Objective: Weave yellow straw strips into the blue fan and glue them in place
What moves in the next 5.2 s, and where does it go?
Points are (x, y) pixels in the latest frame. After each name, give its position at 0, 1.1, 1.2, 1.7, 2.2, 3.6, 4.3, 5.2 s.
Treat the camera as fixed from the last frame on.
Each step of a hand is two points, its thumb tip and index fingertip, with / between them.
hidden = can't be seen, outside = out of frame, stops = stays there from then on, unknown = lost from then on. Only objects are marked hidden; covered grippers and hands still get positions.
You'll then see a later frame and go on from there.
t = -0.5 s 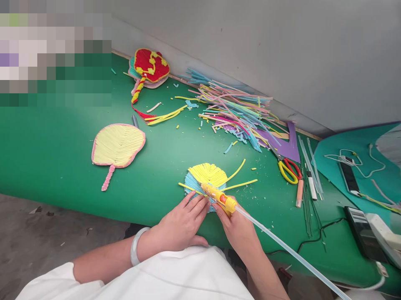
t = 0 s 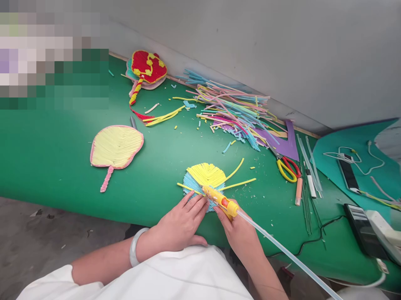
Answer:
yellow hot glue gun: (222, 202) (221, 202) (222, 203) (225, 207) (230, 210) (237, 207) (241, 204) (247, 200)
right hand: (216, 205)/(216, 205) (217, 205)/(216, 204) (217, 206)/(216, 206) (219, 211)/(220, 209) (224, 214)/(224, 211) (231, 212)/(231, 213) (235, 209)/(235, 209) (241, 203)/(240, 206)

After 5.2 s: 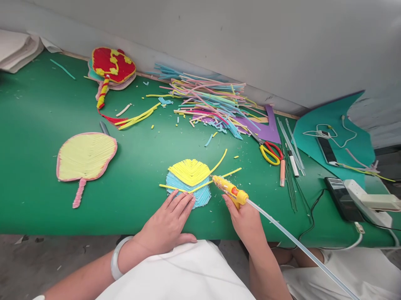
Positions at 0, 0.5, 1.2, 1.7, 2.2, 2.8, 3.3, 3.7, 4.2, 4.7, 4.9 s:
yellow hot glue gun: (232, 191) (235, 188) (229, 192) (231, 190) (232, 189) (231, 191) (226, 194) (229, 193) (236, 189) (273, 164) (268, 161)
right hand: (226, 195)/(227, 197) (228, 193)/(228, 195) (223, 198)/(224, 198) (224, 195)/(226, 198) (226, 194)/(227, 195) (225, 195)/(226, 199) (220, 199)/(220, 201) (222, 197)/(223, 200) (229, 192)/(226, 200) (272, 159)/(262, 173) (271, 158)/(266, 172)

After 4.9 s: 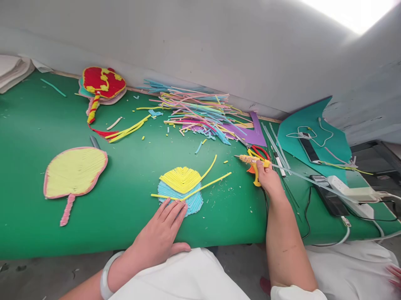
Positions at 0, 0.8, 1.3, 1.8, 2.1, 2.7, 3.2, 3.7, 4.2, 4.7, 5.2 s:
yellow pipe cleaner strip: (193, 193) (194, 192) (200, 188) (200, 191) (201, 190) (200, 188) (197, 187) stops
left hand: (191, 247)/(190, 207) (190, 249)/(192, 207) (194, 244)/(192, 210) (180, 212)/(184, 199) (182, 212)/(186, 196) (183, 212)/(185, 196) (183, 212)/(185, 196) (184, 212)/(185, 196) (184, 212)/(186, 196) (184, 212)/(185, 196) (176, 209)/(179, 195)
right hand: (258, 161)/(255, 175) (202, 192)/(204, 193) (208, 185)/(208, 189) (205, 189)/(207, 193) (205, 189)/(207, 192) (205, 187)/(206, 190) (206, 182)/(205, 184) (207, 178)/(208, 179) (209, 176)/(204, 174) stops

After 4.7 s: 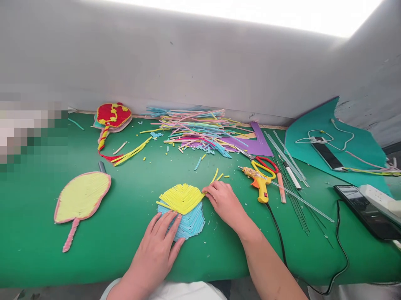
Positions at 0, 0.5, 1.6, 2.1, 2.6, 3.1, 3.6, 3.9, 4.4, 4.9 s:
left hand: (181, 237)/(183, 218) (172, 232)/(175, 217) (167, 221)/(165, 202) (168, 216)/(165, 201) (166, 214)/(165, 201) (162, 213)/(163, 200) (174, 223)/(169, 197) (163, 214)/(161, 200) (166, 216)/(165, 199) (172, 219)/(166, 194)

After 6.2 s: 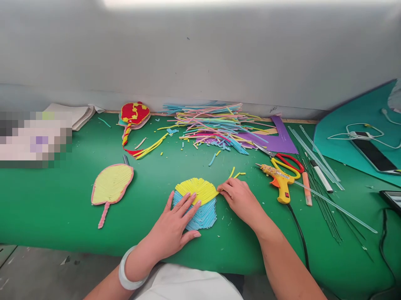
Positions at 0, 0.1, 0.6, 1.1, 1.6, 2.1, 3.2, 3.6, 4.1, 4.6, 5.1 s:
right hand: (221, 190)/(218, 192) (221, 190)/(218, 192) (223, 189)/(216, 187) (212, 195)/(211, 198) (215, 189)/(212, 183) (184, 217)/(190, 190) (176, 206)/(182, 182) (186, 206)/(192, 181) (190, 212)/(193, 188) (238, 143)/(236, 143) (225, 117)/(229, 110)

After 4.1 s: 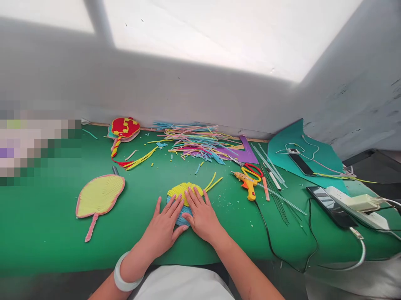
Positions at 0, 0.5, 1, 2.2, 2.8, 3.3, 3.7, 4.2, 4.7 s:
yellow pipe cleaner strip: hidden hidden hidden (269, 123) (194, 211) (180, 203) (181, 204) (200, 210) (199, 215)
left hand: (186, 225)/(187, 201) (178, 214)/(177, 194) (173, 211)/(173, 193) (166, 207)/(164, 192) (173, 227)/(181, 216) (181, 231)/(189, 222) (182, 231)/(188, 222) (184, 226)/(190, 216) (180, 220)/(181, 203)
right hand: (182, 214)/(184, 193) (218, 155)/(216, 155) (207, 135)/(209, 130) (275, 129)/(275, 129) (231, 212)/(230, 209) (193, 205)/(191, 206) (182, 203)/(180, 204) (200, 211)/(198, 210) (198, 214)/(195, 214)

